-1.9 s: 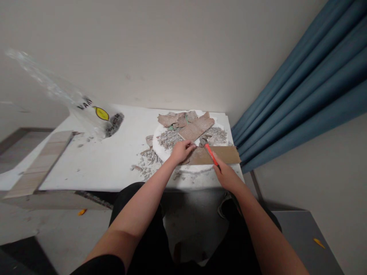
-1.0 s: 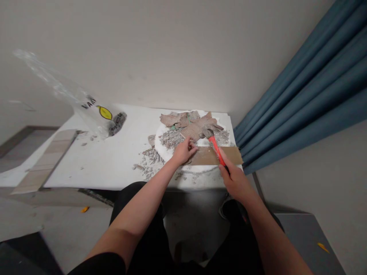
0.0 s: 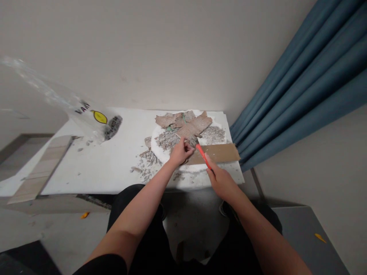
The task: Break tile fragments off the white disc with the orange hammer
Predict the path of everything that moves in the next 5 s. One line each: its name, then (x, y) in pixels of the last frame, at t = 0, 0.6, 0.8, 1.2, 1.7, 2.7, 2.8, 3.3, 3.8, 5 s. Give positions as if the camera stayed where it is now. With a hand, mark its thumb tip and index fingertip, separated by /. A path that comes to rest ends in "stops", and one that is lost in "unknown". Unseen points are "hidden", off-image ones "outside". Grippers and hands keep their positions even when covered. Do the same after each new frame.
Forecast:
orange-handled hammer: (204, 157) (205, 159) (208, 156) (203, 163) (212, 158) stops
small grey tile fragment: (189, 144) (188, 144) (180, 137) (165, 138) hidden hidden hidden hidden hidden hidden
small grey tile fragment: hidden hidden hidden hidden hidden (154, 155) (160, 152) (196, 146) (194, 144) (192, 143)
left hand: (194, 150)/(190, 142) (192, 150)/(189, 138) (183, 144)/(180, 133) (167, 143)/(165, 133) (160, 170)/(159, 171) (154, 161)/(154, 159) (160, 155)/(161, 154) (197, 151)/(195, 152) (196, 147)/(194, 148) (195, 150)/(192, 141)

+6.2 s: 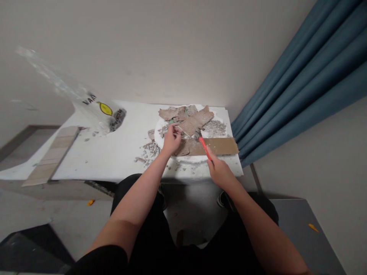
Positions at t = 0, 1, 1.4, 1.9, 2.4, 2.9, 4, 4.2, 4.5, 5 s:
orange-handled hammer: (206, 151) (216, 148) (216, 148) (214, 147) (215, 148) (215, 148) (215, 148) (215, 148) (218, 145) (210, 149)
small grey tile fragment: hidden hidden hidden (154, 135) (186, 143) (196, 136) stops
left hand: (179, 136)/(178, 126) (155, 157)/(153, 155) (153, 154)/(152, 152) (155, 139)/(154, 139) (183, 147)/(183, 149) (197, 139)/(197, 137) (198, 141)/(196, 142) (198, 142)/(196, 143) (197, 142)/(197, 133) (197, 143)/(196, 133)
right hand: (208, 161)/(207, 146) (215, 156)/(216, 143) (215, 155)/(215, 142) (215, 156)/(215, 142) (215, 156)/(214, 142) (215, 157)/(214, 142) (216, 156)/(215, 141) (215, 157)/(215, 142) (217, 155)/(217, 138) (213, 158)/(211, 143)

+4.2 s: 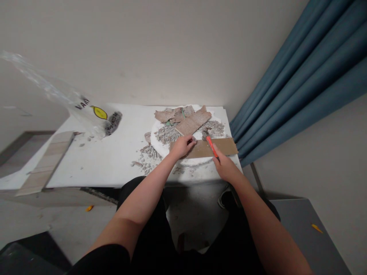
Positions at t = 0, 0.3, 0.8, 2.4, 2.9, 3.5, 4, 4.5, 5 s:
small grey tile fragment: hidden hidden hidden hidden hidden (146, 138) (197, 138) stops
left hand: (196, 143)/(194, 144) (195, 144)/(194, 134) (195, 144)/(193, 134) (137, 142)/(137, 140) (158, 156)/(155, 154) (150, 141)/(148, 138) (199, 143)/(198, 142) (197, 139)/(197, 139) (198, 140)/(198, 140)

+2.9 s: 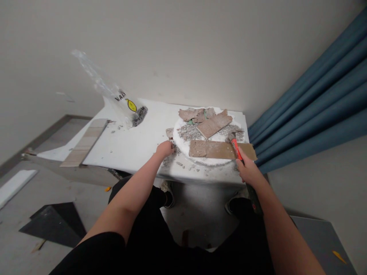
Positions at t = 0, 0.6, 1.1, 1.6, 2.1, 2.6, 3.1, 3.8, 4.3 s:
small grey tile fragment: hidden (169, 133) (218, 139) stops
left hand: (176, 151)/(174, 149) (172, 136)/(170, 133) (219, 144)/(217, 143) (217, 140)/(217, 140) (218, 141)/(217, 141) (217, 144)/(216, 142) stops

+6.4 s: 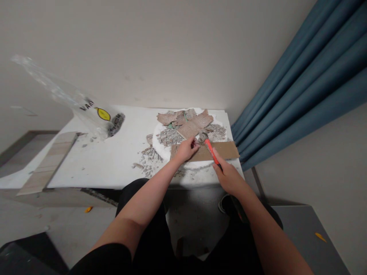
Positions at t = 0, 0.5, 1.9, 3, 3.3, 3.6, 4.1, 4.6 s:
orange-handled hammer: (214, 155) (214, 155) (214, 155) (221, 152) (214, 154) (214, 154) (215, 153) (211, 155)
right hand: (214, 165)/(212, 148) (214, 165)/(213, 148) (214, 165)/(212, 148) (220, 162)/(220, 144) (216, 165)/(214, 147) (215, 165)/(213, 148) stops

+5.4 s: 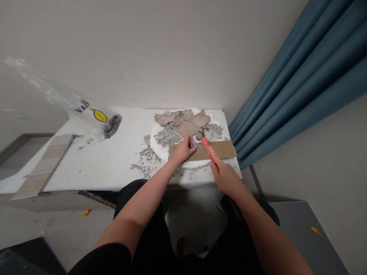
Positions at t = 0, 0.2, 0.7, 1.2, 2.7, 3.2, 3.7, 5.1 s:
left hand: (196, 148)/(193, 143) (195, 148)/(194, 143) (188, 147)/(189, 137) (187, 147)/(189, 138) (144, 142)/(142, 142) (159, 154)/(155, 152) (163, 139)/(163, 134) (198, 145)/(195, 146)

